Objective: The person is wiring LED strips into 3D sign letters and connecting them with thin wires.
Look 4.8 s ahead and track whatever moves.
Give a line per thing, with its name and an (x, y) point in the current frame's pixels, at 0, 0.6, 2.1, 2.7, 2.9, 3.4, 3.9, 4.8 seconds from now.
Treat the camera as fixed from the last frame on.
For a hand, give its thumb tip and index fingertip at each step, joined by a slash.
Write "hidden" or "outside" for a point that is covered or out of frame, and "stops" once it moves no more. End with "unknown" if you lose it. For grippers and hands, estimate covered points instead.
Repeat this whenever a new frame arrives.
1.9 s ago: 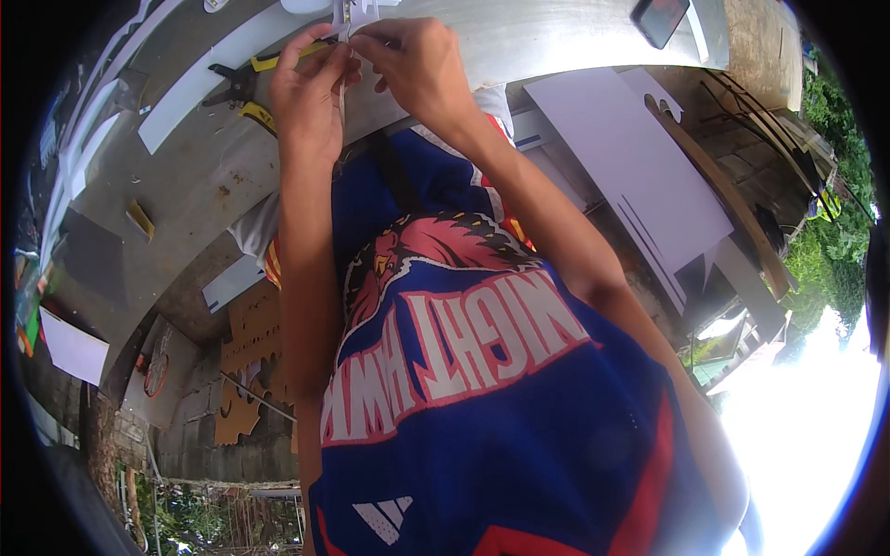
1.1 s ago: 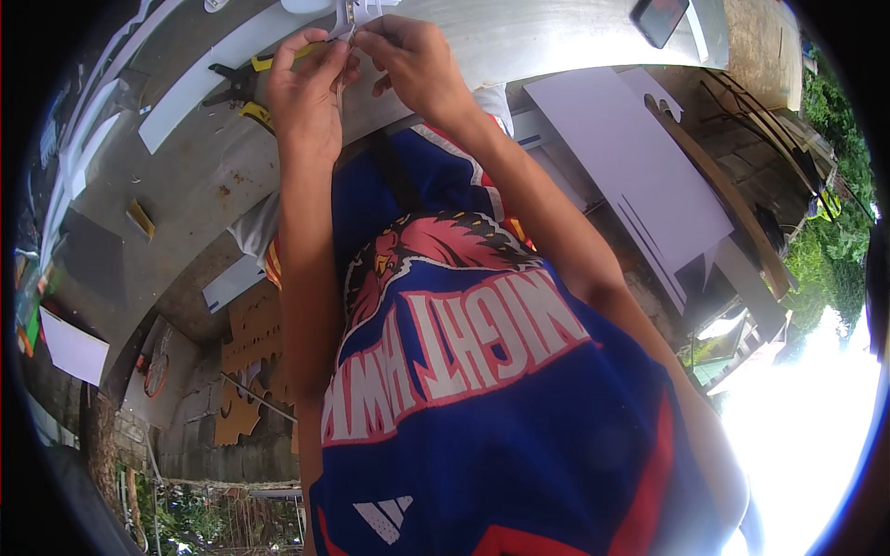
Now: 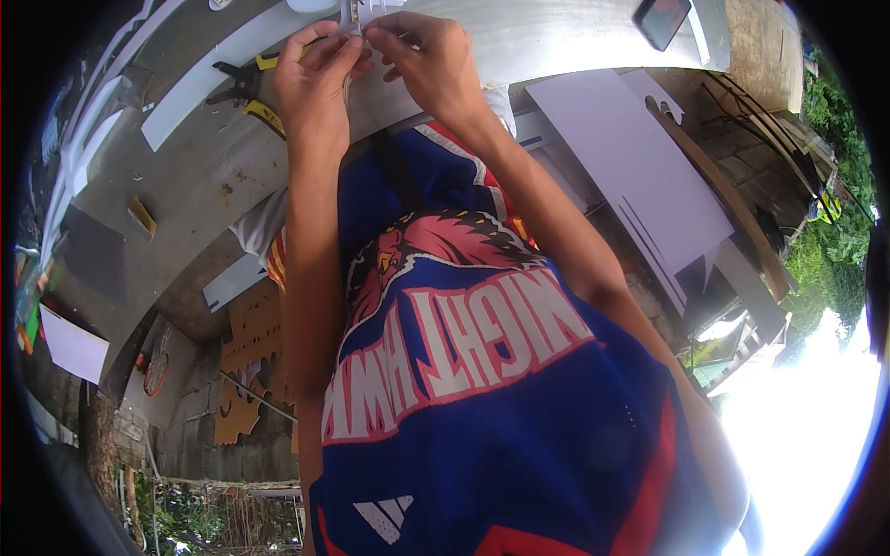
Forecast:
thin clear wire: (348, 90) (348, 91) (353, 100) (353, 100) (353, 100) (358, 95) (363, 88) (365, 94)

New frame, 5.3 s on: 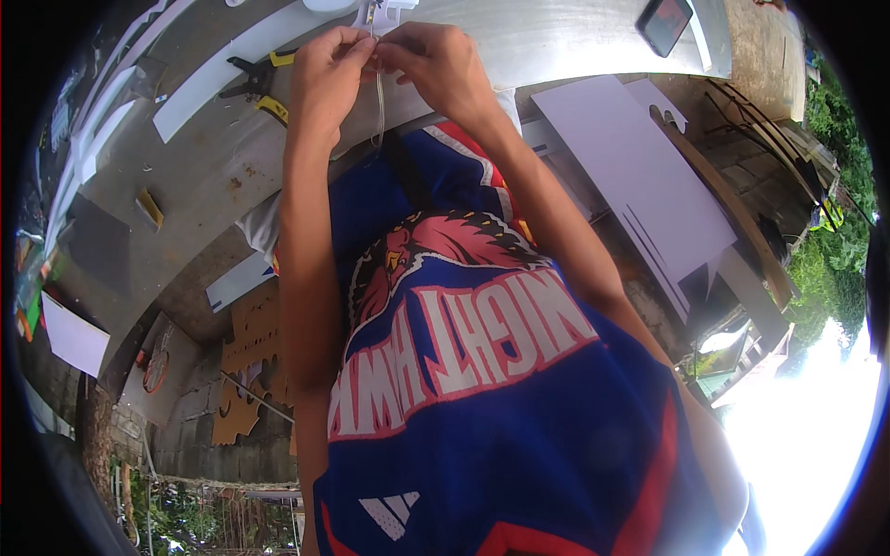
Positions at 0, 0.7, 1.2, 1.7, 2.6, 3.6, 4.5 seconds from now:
white 3D letter with LED strip: (374, 13) (374, 13) (374, 14) (377, 8) (374, 4) outside outside
left hand: (368, 38)/(376, 40) (352, 38)/(360, 36) (352, 35)/(357, 32) (357, 34)/(349, 13) (360, 38)/(348, 14) (358, 40)/(349, 25) (336, 99)/(324, 88)
right hand: (384, 47)/(383, 47) (386, 46)/(385, 48) (385, 46)/(384, 47) (383, 40)/(374, 43) (383, 37)/(373, 46) (409, 43)/(406, 52) (420, 59)/(419, 64)

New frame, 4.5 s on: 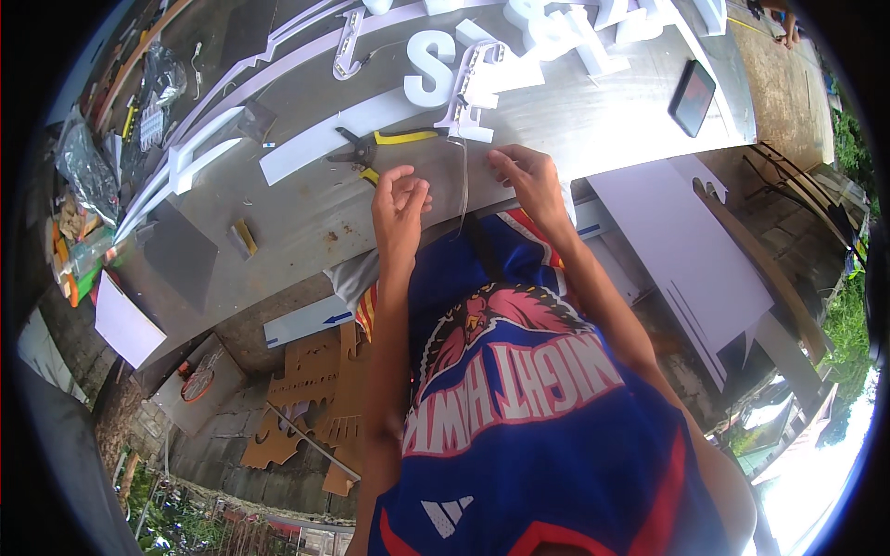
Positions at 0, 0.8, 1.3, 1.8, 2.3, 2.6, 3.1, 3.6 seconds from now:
thin clear wire: (464, 177) (464, 177) (464, 169) (458, 150) stops
left hand: (425, 180)/(414, 169) (453, 171)/(449, 165) (472, 160)/(454, 144) (468, 155)/(451, 140) (457, 158)/(448, 143) stops
right hand: (494, 154)/(491, 156) (484, 155)/(484, 147) (481, 145)/(474, 131) (473, 133)/(456, 123) (467, 132)/(458, 122) (466, 134)/(457, 122) (457, 135)/(450, 128) (470, 128)/(461, 114)

